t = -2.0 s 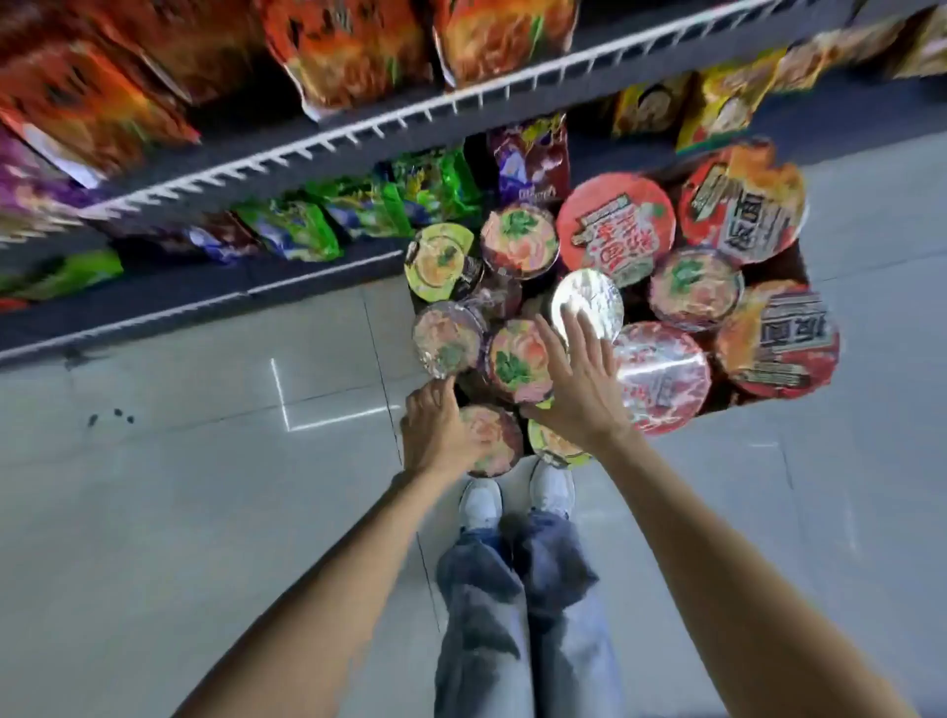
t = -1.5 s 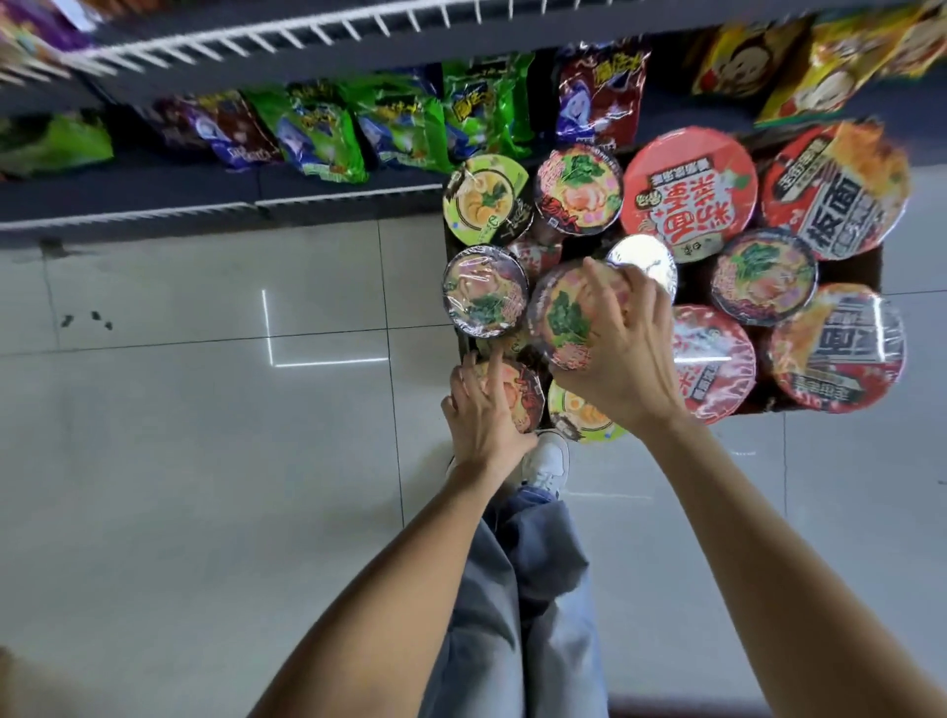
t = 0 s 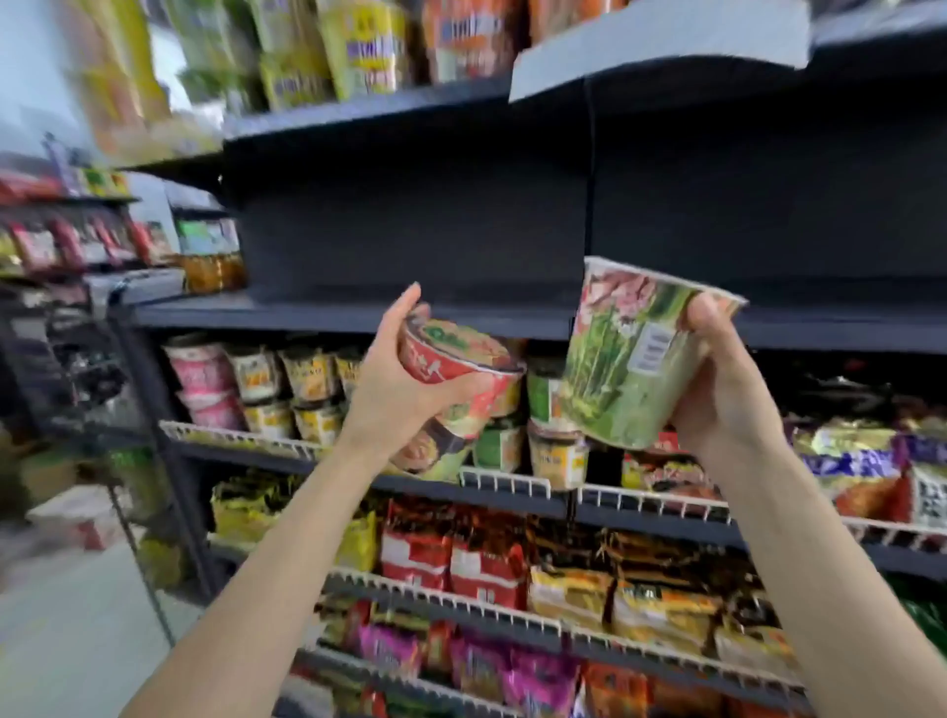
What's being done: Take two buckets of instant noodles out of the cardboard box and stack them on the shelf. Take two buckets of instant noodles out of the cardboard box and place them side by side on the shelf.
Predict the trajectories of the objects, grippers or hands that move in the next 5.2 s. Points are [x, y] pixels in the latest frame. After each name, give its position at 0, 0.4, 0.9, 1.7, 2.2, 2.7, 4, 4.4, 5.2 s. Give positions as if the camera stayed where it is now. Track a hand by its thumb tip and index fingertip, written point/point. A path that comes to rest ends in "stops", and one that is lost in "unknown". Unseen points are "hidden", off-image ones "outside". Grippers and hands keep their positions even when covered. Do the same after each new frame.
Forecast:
red instant noodle cup: [448, 400] [517, 243] [522, 269] stops
red and green instant noodle cup: [641, 355] [607, 170] [541, 174] [527, 190] stops
red instant noodle cup: hidden hidden hidden hidden hidden hidden outside outside [626, 573]
green instant noodle cup: hidden hidden hidden hidden hidden hidden outside outside [780, 621]
left hand: [489, 381]/[422, 282] [546, 283]/[495, 188] [536, 244]/[507, 205] [537, 240]/[515, 212] [525, 239]/[520, 207] [832, 683]/[841, 658] outside outside [632, 614]/[597, 462]
right hand: [682, 307]/[646, 302] [593, 185]/[661, 144] [536, 135]/[575, 145] [517, 208]/[566, 189] [572, 231]/[582, 204] outside/[883, 703] outside outside [777, 622]/[881, 545]

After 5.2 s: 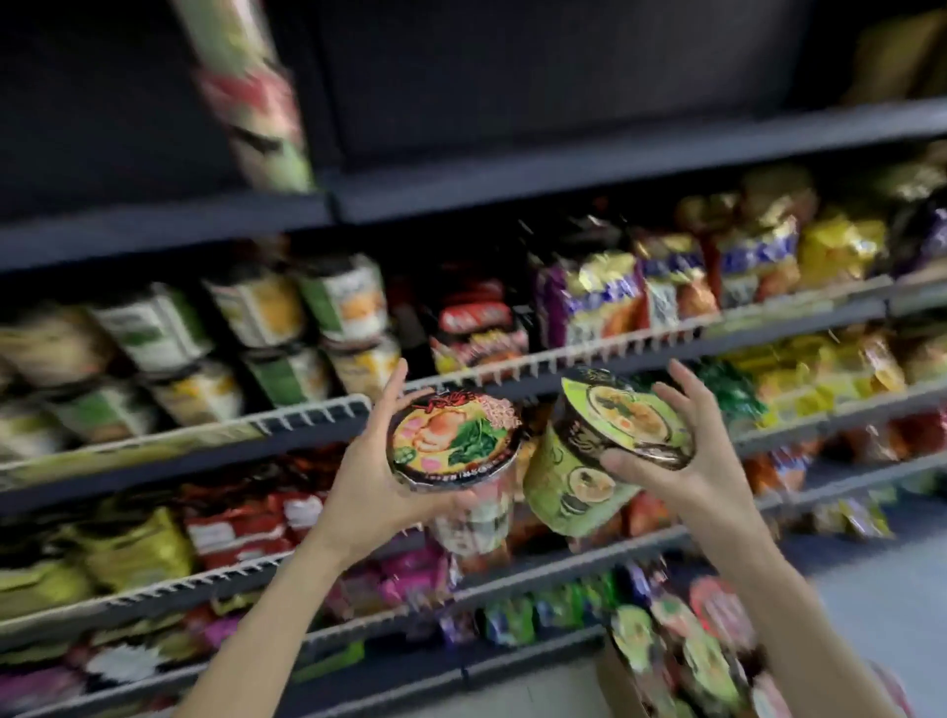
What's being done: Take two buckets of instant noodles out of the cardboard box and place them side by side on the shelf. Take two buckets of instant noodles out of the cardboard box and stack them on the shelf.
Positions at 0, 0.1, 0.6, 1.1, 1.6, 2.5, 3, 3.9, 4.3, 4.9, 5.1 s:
red instant noodle cup: [459, 466] [348, 408] outside [152, 142] [129, 145] stops
green instant noodle cup: [604, 452] [504, 394] [114, 115] [129, 103] outside outside stops
red and green instant noodle cup: [673, 619] [673, 619] [673, 619] [673, 619] [673, 619] [673, 619] [673, 619] [673, 619] [684, 630] [712, 579] [739, 560]
red instant noodle cup: [798, 652] [798, 652] [798, 652] [798, 652] [798, 652] [798, 652] [798, 652] [798, 652] [791, 652] [827, 609] [840, 581]
left hand: [475, 504]/[409, 357] [355, 434]/[286, 290] [24, 42]/outside [174, 85]/[141, 87] outside outside [514, 487]/[523, 486] [697, 626]/[695, 595] [676, 658]/[680, 598] [730, 602]/[693, 553] [761, 579]/[715, 533]
right hand: [600, 453]/[662, 353] [519, 395]/[585, 266] [72, 59]/[246, 8] [102, 37]/[241, 7] outside/[78, 10] [65, 155]/[65, 106] [589, 548]/[581, 537] [796, 686]/[803, 666] [771, 675]/[792, 637] [812, 612]/[849, 605] [847, 579]/[882, 588]

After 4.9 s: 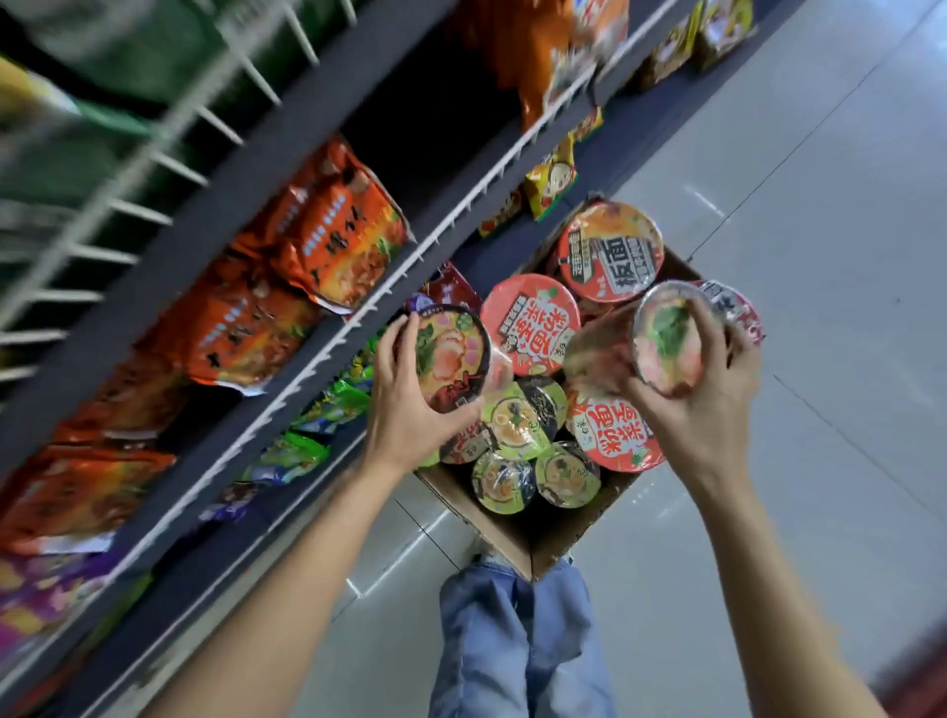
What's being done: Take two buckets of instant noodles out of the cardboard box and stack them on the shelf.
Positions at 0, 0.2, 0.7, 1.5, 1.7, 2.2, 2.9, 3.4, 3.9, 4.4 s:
red and green instant noodle cup: [453, 358] [445, 394] hidden hidden hidden hidden hidden hidden hidden hidden
red instant noodle cup: [651, 342] [701, 438] hidden hidden hidden hidden hidden hidden hidden hidden
left hand: [486, 398]/[416, 315] [487, 455]/[394, 316] unknown
right hand: [623, 370]/[690, 297] [718, 466]/[798, 341] unknown

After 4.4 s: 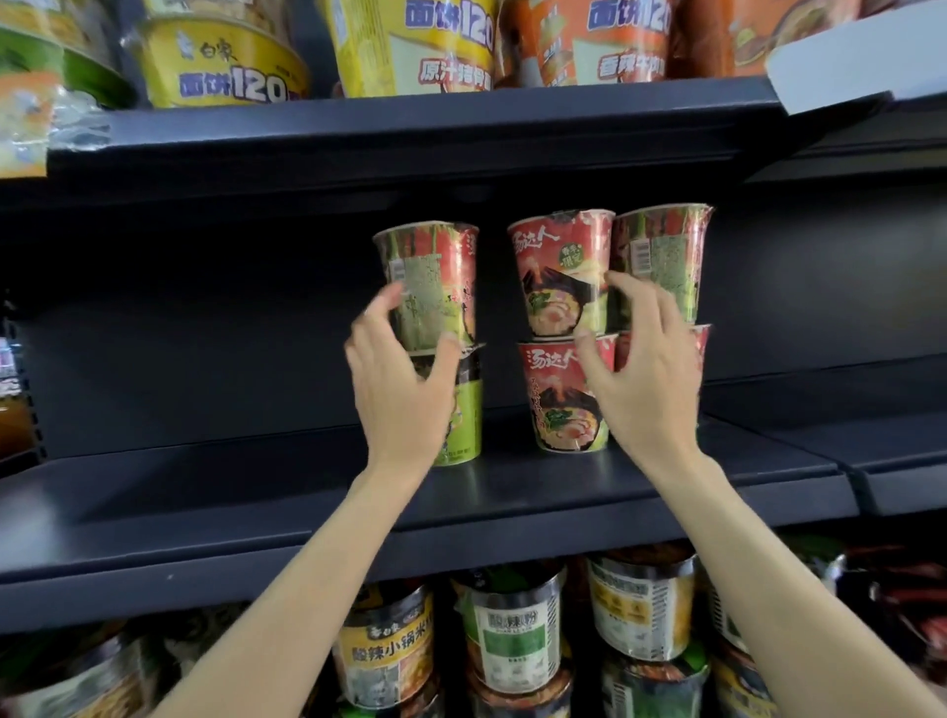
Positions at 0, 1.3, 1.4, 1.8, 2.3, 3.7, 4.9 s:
green instant noodle cup: outside outside outside outside outside [389, 569] [333, 425]
green instant noodle cup: hidden outside outside outside outside outside [298, 291]
left hand: [451, 326]/[398, 280] outside outside outside outside [438, 551]/[363, 372] [348, 410]/[312, 369]
right hand: [583, 322]/[610, 276] outside outside outside outside outside/[862, 337] [270, 301]/[362, 229]

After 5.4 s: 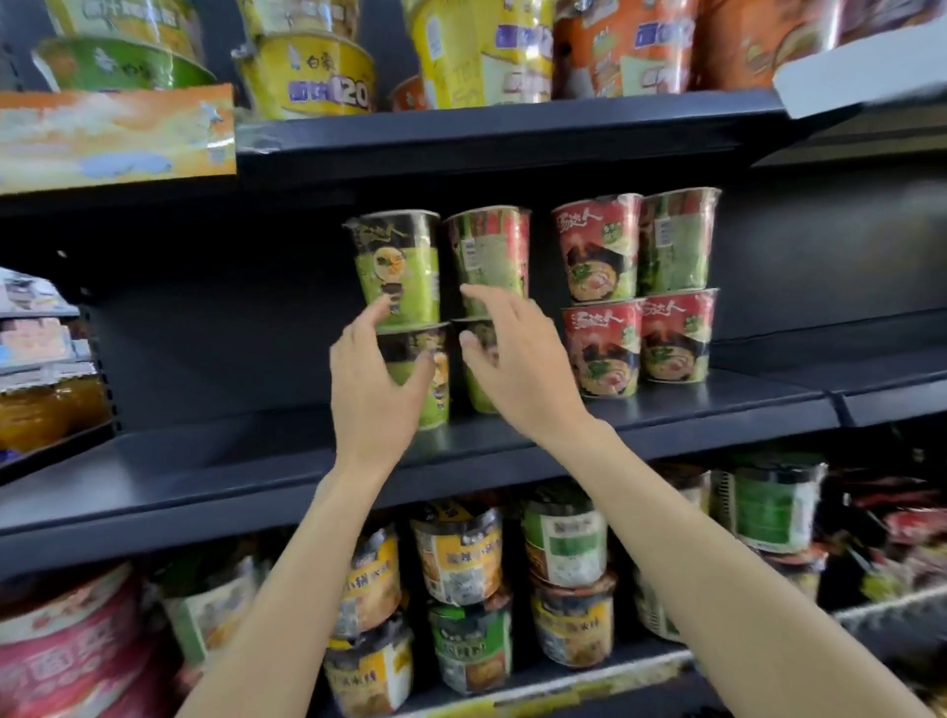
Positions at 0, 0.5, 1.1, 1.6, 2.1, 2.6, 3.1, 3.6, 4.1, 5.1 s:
green instant noodle cup: outside outside outside outside outside outside outside outside outside [268, 397]
green instant noodle cup: outside outside outside outside outside outside outside outside [713, 589] [243, 280]
left hand: [429, 348]/[389, 293] outside outside outside outside outside outside outside outside/[571, 559] [286, 352]/[227, 325]
right hand: [465, 330]/[465, 281] outside outside outside outside outside outside outside [667, 523]/[629, 468] [219, 271]/[325, 229]

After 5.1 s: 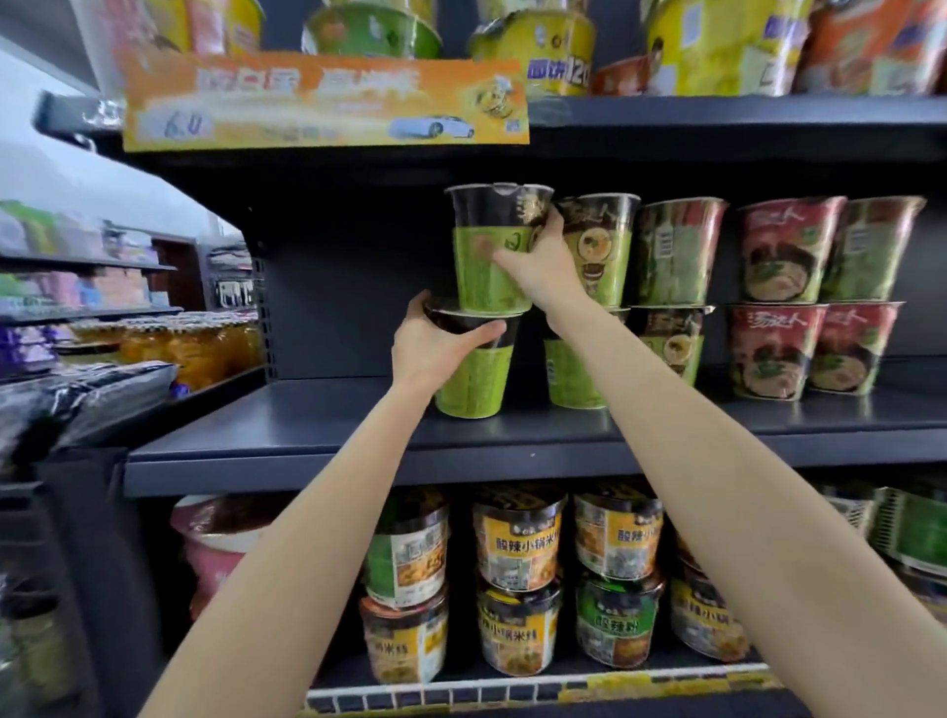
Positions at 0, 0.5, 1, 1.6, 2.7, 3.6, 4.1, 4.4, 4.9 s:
green instant noodle cup: [473, 363] [489, 366] [571, 375] hidden hidden hidden hidden hidden hidden
green instant noodle cup: [497, 249] [488, 252] [576, 270] hidden hidden hidden hidden hidden hidden
left hand: [502, 322]/[428, 291] [520, 328]/[439, 294] [682, 401]/[687, 394] outside outside outside outside outside outside
right hand: [464, 239]/[542, 208] [468, 288]/[540, 229] [719, 395]/[711, 380] outside outside outside outside outside outside

